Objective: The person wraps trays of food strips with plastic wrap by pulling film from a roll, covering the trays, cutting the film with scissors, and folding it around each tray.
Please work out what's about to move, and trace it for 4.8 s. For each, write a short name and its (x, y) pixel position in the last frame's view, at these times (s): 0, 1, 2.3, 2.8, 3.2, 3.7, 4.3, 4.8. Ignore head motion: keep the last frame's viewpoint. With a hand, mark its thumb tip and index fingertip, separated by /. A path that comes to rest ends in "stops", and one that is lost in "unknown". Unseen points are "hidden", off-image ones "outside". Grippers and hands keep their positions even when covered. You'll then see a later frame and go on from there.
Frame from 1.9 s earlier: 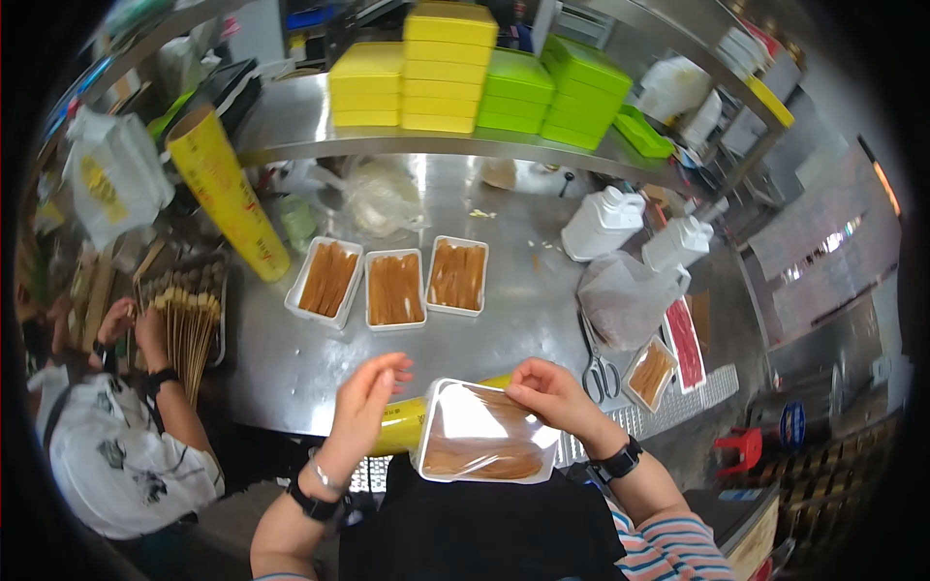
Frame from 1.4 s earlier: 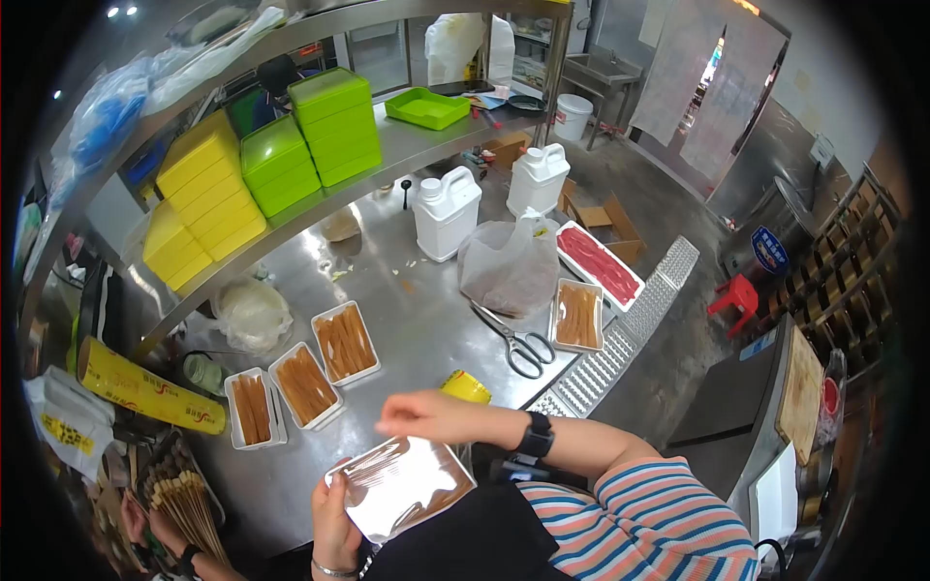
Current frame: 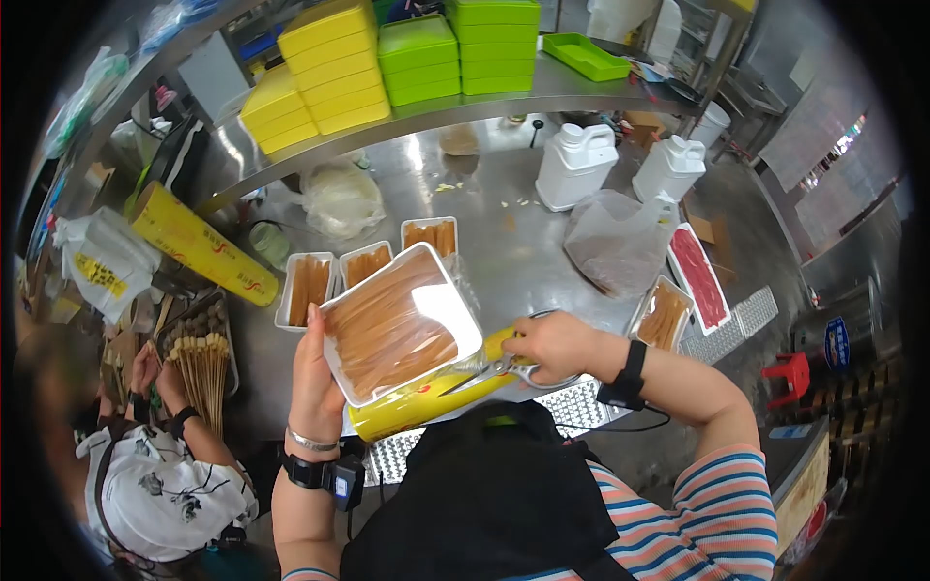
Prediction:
white tray of brown food strips: (398, 325) (325, 333) (361, 407) (395, 447) (396, 427) (417, 400) (439, 388) (450, 330)
metal scissors: (497, 366) (552, 281) stops
left hand: (310, 303)/(347, 297) (253, 327)/(295, 314) (277, 369)/(300, 363) (330, 384)/(350, 386) (323, 370)/(345, 370) (343, 369)/(361, 364) (349, 352)/(373, 329) (394, 382)/(393, 368)
right hand: (523, 382)/(510, 349) (479, 339)/(468, 310) (468, 328)/(468, 322) (428, 403)/(419, 400) (406, 321)/(395, 323) (439, 336)/(462, 346) (450, 339)/(471, 354) (461, 275)/(491, 313)

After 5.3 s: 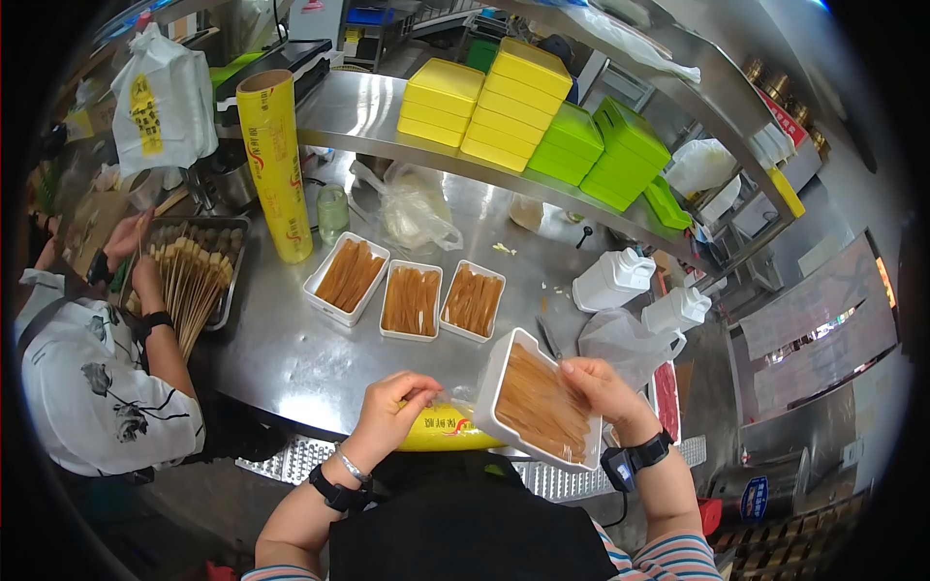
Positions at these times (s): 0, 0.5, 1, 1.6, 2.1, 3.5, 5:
white tray of brown food strips: (543, 402) (517, 460) (530, 475) (539, 476) (514, 484) (638, 428) (643, 421)
yellow plastic wrap roll: (450, 427) (450, 427) (450, 427) (450, 427) (450, 427) (450, 427) (562, 428)
left hand: (431, 392)/(434, 388) (464, 386)/(472, 384) (473, 418)/(482, 416) (495, 416)/(496, 416) (526, 390)/(533, 390) (392, 386)/(392, 371) (385, 387)/(384, 389)
right hand: (565, 360)/(570, 389) (531, 415)/(516, 413) (524, 431)/(523, 437) (533, 434)/(528, 437) (522, 436)/(514, 442) (649, 438)/(641, 435) (654, 438)/(651, 437)

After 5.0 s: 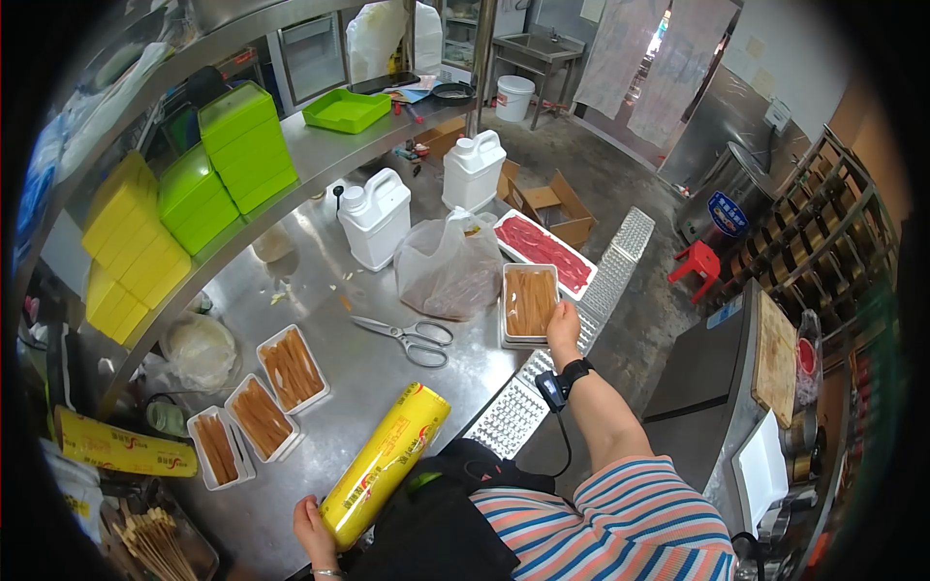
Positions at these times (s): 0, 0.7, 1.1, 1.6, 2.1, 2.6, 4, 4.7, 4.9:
white tray of brown food strips: (292, 369) (292, 369) (292, 369) (292, 369) (290, 370) (349, 392) (329, 458) stops
yellow plastic wrap roll: (384, 466) (385, 466) (383, 464) (379, 466) (372, 480) (372, 478) (374, 485) stops
left hand: (306, 500)/(312, 497) (307, 500)/(313, 497) (308, 500)/(313, 497) (308, 501)/(307, 497) (317, 511)/(315, 507) (318, 514)/(316, 510) (309, 534)/(333, 537) (309, 530)/(324, 527) (310, 531)/(323, 526)
right hand: (560, 299)/(558, 298) (560, 299)/(558, 297) (559, 300)/(559, 300) (550, 290)/(553, 283) (325, 385)/(322, 376) (374, 357)/(363, 356) (443, 456)/(400, 413) (416, 458)/(404, 444) (415, 453)/(411, 447)

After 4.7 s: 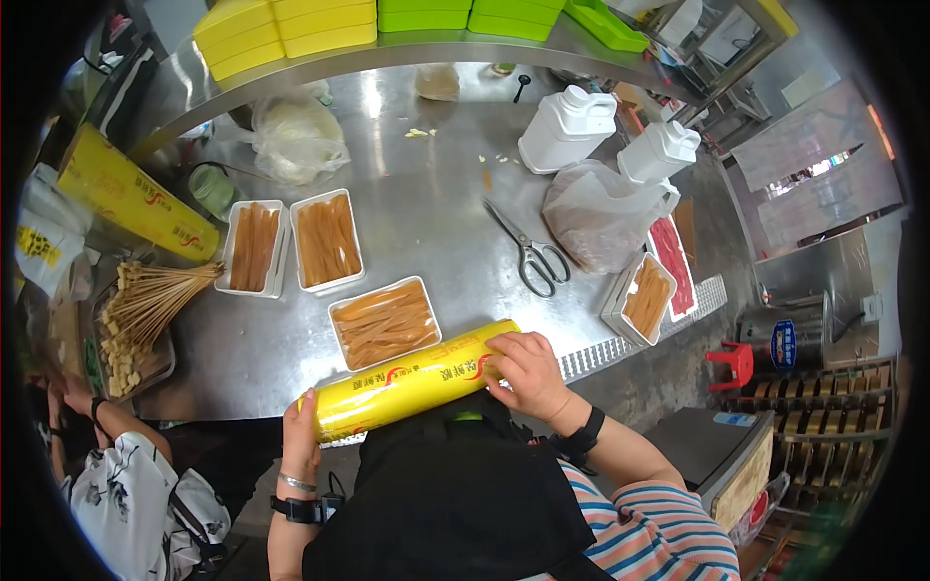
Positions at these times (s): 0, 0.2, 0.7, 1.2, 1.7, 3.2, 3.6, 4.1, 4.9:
yellow plastic wrap roll: (417, 382) (417, 381) (411, 391) (425, 390) (415, 393) (426, 393) (437, 392) (409, 383) (409, 383)
left hand: (309, 388)/(324, 391) (310, 390)/(324, 390) (305, 382)/(291, 377) (366, 346)/(353, 317) (421, 416)/(413, 404) (311, 437)/(297, 408) (376, 411)/(367, 378) (292, 450)/(303, 447) (314, 276)/(300, 272)
right hand: (491, 377)/(493, 358) (495, 373)/(499, 365) (485, 401)/(483, 390) (490, 407)/(488, 400) (501, 403)/(502, 400) (525, 407)/(531, 400) (532, 409)/(538, 404) (558, 421)/(563, 414) (445, 249)/(452, 235)

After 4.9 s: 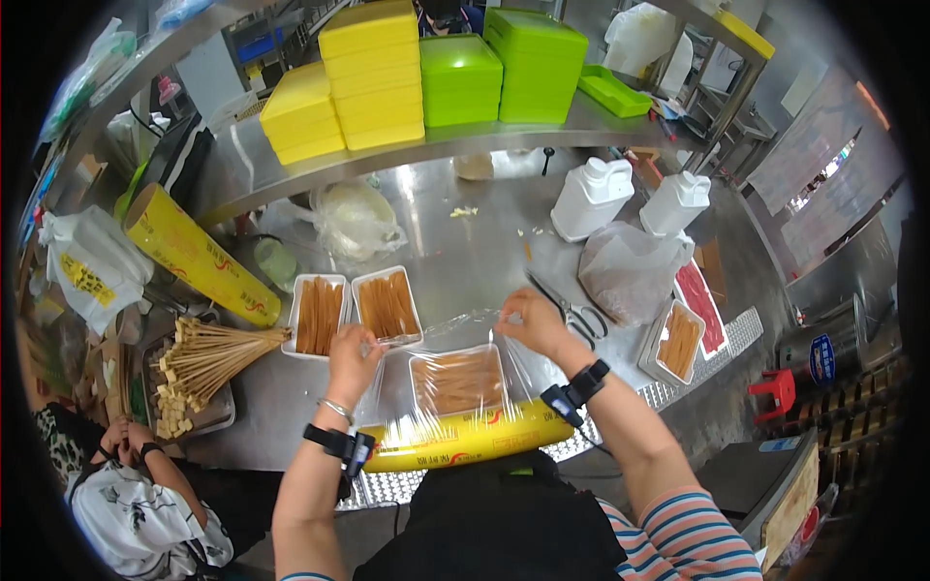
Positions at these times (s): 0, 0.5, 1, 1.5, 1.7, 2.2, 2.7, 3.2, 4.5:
white tray of brown food strips: (458, 382) (458, 382) (458, 382) (458, 382) (457, 381) (462, 379) (465, 389) (477, 441) (481, 469)
left hand: (381, 343)/(368, 339) (399, 350)/(395, 357) (395, 332)/(399, 337) (404, 360)/(408, 353) (405, 362)/(415, 361) (410, 356)/(415, 368) (399, 355)/(421, 367) (452, 427)/(457, 406) (481, 434)/(495, 414)
right hand: (498, 317)/(503, 304) (494, 326)/(500, 324) (492, 322)/(496, 323) (491, 337)/(484, 340) (492, 345)/(485, 346) (498, 349)/(489, 353) (499, 341)/(490, 357) (525, 379)/(506, 398) (554, 392)/(554, 382)

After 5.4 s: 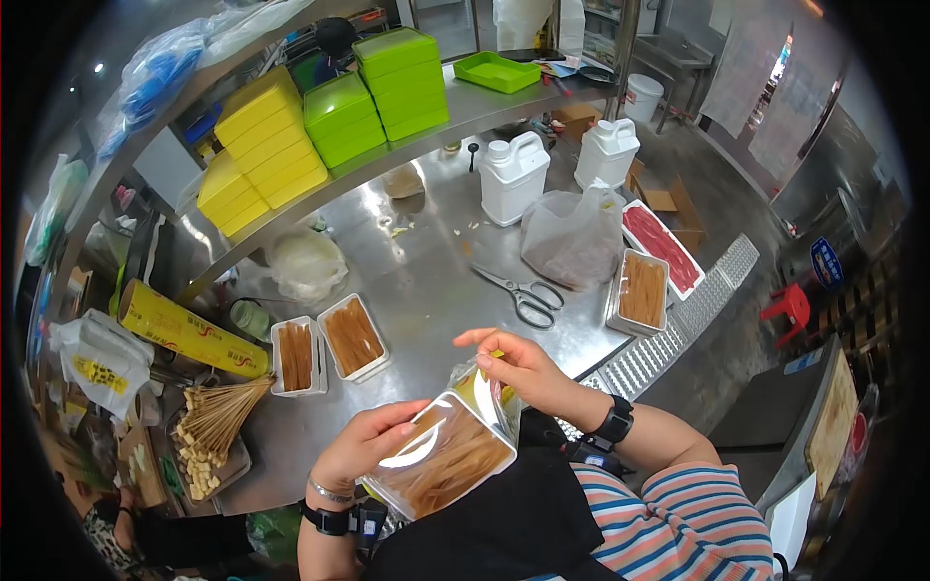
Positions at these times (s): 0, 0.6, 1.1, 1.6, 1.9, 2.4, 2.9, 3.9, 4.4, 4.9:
left hand: (414, 424)/(428, 404) (414, 421)/(429, 404) (410, 422)/(425, 405) (405, 417)/(412, 387) (414, 411)/(439, 380) (434, 405)/(442, 374) (430, 402)/(443, 386) (330, 441)/(329, 439) (359, 426)/(358, 425) (347, 417)/(358, 418)
right hand: (479, 357)/(479, 363) (472, 359)/(474, 367) (460, 356)/(468, 354) (431, 413)/(422, 424) (421, 426)/(420, 434) (438, 364)/(439, 369) (419, 425)/(417, 415) (440, 406)/(435, 401) (430, 415)/(428, 408) (431, 410)/(430, 404)

